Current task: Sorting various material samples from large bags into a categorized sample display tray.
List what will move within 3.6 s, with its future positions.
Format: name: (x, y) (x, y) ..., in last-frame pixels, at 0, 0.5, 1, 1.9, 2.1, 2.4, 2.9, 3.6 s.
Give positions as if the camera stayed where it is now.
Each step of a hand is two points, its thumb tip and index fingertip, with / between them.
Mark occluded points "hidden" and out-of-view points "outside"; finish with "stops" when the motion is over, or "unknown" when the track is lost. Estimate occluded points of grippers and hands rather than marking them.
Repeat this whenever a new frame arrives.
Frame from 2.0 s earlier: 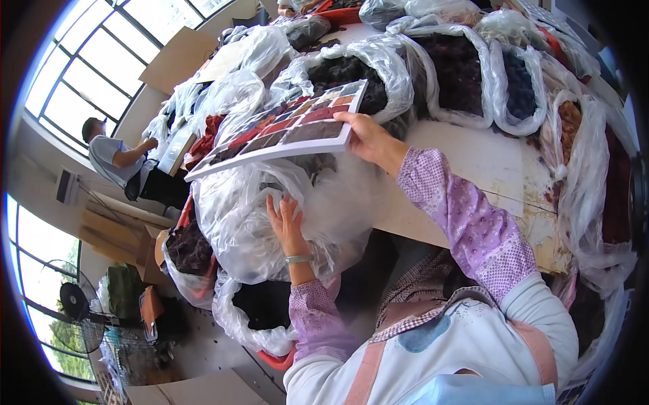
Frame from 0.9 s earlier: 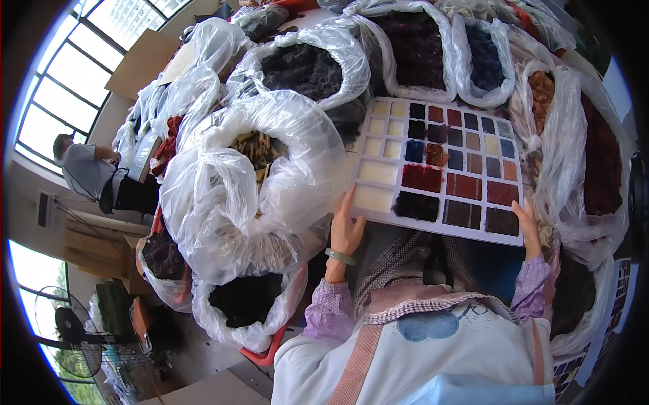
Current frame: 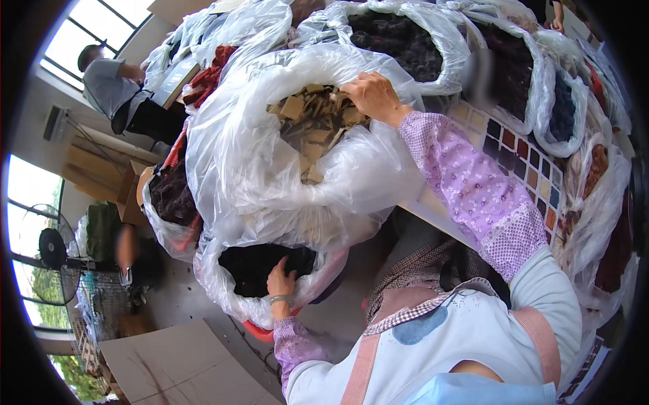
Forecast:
black fabric swatch: hidden hidden hidden (486, 115) (482, 109) (467, 107) (459, 113) (461, 112)
plastic bag of tan swatches: (309, 142) (314, 123) stops
left hand: (290, 274)/(282, 260) (289, 267)/(283, 259) (284, 272)/(281, 267) (465, 130)/(468, 123) (453, 126)/(456, 112) (440, 132)/(440, 115) (439, 134)/(444, 113) (417, 51)/(418, 46)
right hand: (351, 95)/(347, 93) (478, 110)/(477, 105) (473, 118)/(471, 113) (477, 118)/(467, 121) (477, 107)/(473, 106) (463, 103)/(462, 98) (453, 109)/(453, 102) (469, 107)/(468, 106)

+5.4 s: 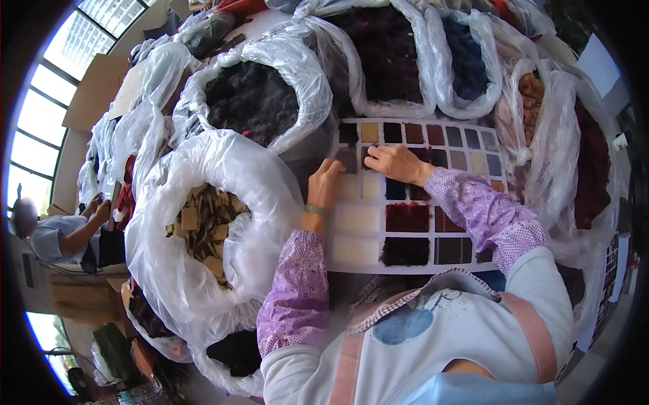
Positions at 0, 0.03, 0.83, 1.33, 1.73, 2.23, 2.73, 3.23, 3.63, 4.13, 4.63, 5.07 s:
blue fabric swatch: hidden hidden hidden hidden hidden (451, 17) (445, 50) (343, 177) (345, 184) (347, 183) hidden hidden
orange fabric swatch: hidden hidden hidden hidden hidden (539, 93) (549, 99) (379, 173) (367, 184) (367, 183) hidden hidden
left hand: (338, 167)/(340, 162) (338, 170)/(340, 165) (343, 160)/(345, 160) (411, 85)/(417, 82) (441, 54)/(440, 54) (445, 42)/(453, 37) (431, 52)/(428, 44) (334, 172)/(337, 160) (338, 178)/(342, 168) (340, 184)/(341, 179) (554, 174)/(562, 173) (603, 188)/(613, 182)
right hand: (377, 162)/(375, 159) (376, 161)/(374, 159) (368, 166)/(364, 154) (529, 106)/(528, 101) (541, 99)/(540, 97) (539, 96)/(541, 93) (551, 105)/(556, 97) (381, 164)/(380, 156) (367, 175)/(367, 169) (370, 193)/(371, 189) (557, 285)/(561, 281) (568, 286)/(571, 288)

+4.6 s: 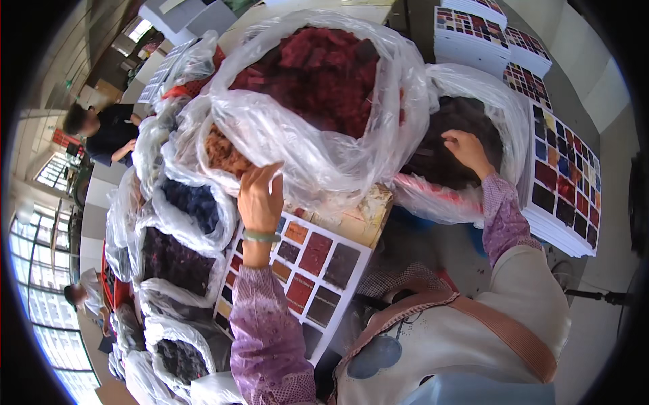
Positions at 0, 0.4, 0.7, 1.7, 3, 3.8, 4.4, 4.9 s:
large maroon fabric swatch: hidden hidden (348, 42) (266, 365) (273, 347) (271, 353) stops
large dark brown fabric swatch: hidden hidden (466, 113) (331, 266) (290, 370) stops
left hand: (275, 178)/(278, 165) (347, 51)/(342, 31) (362, 59)/(357, 49) (267, 370)/(261, 370) (283, 345)/(261, 338) (300, 360)/(279, 354) (302, 358)/(275, 360) (328, 357)/(287, 359)
right hand: (445, 144)/(442, 137) (454, 124)/(457, 120) (465, 120)/(470, 115) (341, 237)/(341, 229) (306, 357)/(301, 357) (327, 299)/(305, 288) (339, 254)/(329, 236) (340, 256)/(329, 237)

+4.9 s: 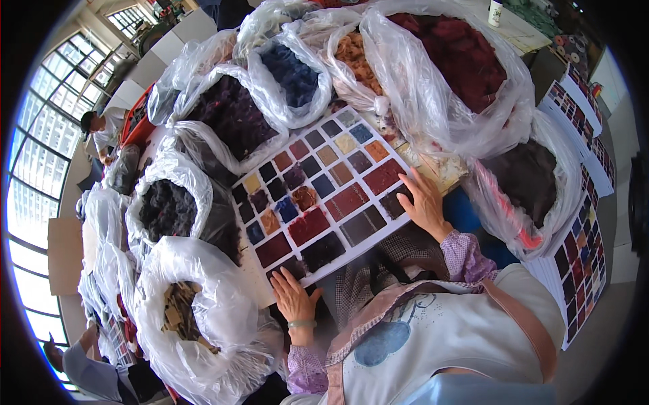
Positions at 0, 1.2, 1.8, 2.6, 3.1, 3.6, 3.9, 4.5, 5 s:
left hand: (318, 291)/(281, 269) (307, 246)/(275, 226) (281, 252)/(258, 240) (291, 280)/(263, 271) (286, 277)/(269, 271) (284, 277)/(268, 272) (285, 278)/(270, 273) (283, 280)/(261, 271) (283, 276)/(259, 265)

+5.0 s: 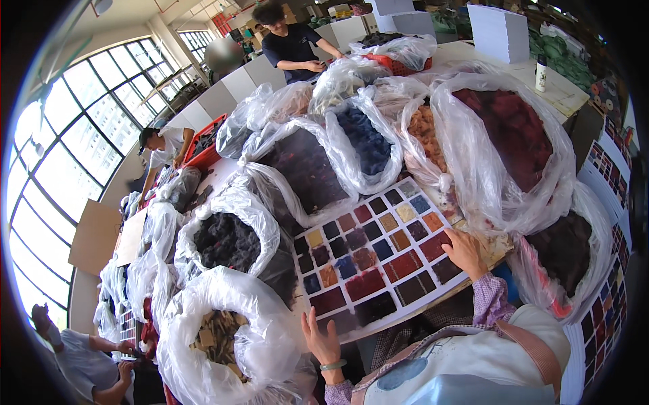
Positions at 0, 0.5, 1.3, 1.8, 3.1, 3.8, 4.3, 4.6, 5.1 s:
plastic bag of maroon swatches: (502, 142) (502, 142) (510, 141) (513, 136) (510, 137) (516, 133) (519, 133) (516, 135) (513, 139)
left hand: (332, 323)/(312, 309) (337, 324)/(319, 307) (480, 163)/(460, 157) (469, 143)/(474, 141) (486, 200)/(480, 191) (499, 189)/(488, 169) (482, 172)/(479, 147) (461, 164)/(468, 150) (463, 166)/(463, 141)
right hand: (445, 246)/(449, 230) (447, 244)/(451, 223) (480, 199)/(486, 180) (495, 195)/(501, 189) (506, 187)/(510, 170) (478, 147)/(480, 148) (487, 150)/(487, 148) (479, 160)/(478, 157) (483, 164)/(482, 159)

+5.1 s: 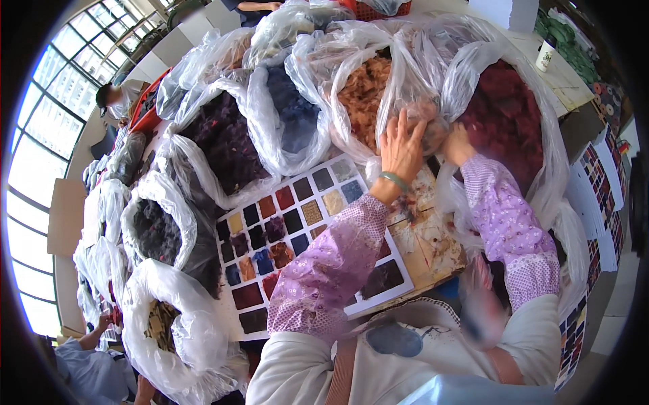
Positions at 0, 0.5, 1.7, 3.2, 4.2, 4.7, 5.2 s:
plastic bag of maroon swatches: (502, 127) (511, 138) (511, 138) (521, 145) (495, 134) (501, 141) (505, 139)
plastic bag of orange swatches: (369, 101) (376, 96) (385, 100) stops
left hand: (424, 146)/(430, 116) (424, 135)/(410, 120) (419, 161)/(415, 150) (438, 183)/(448, 163) (484, 207)/(480, 184) (482, 201)/(478, 184) (441, 150)/(439, 146)
right hand: (455, 141)/(456, 133) (414, 110)/(436, 98) (426, 131)/(440, 124) (469, 162)/(479, 142) (488, 71)/(498, 70) (485, 111)/(495, 96) (458, 132)/(461, 101)

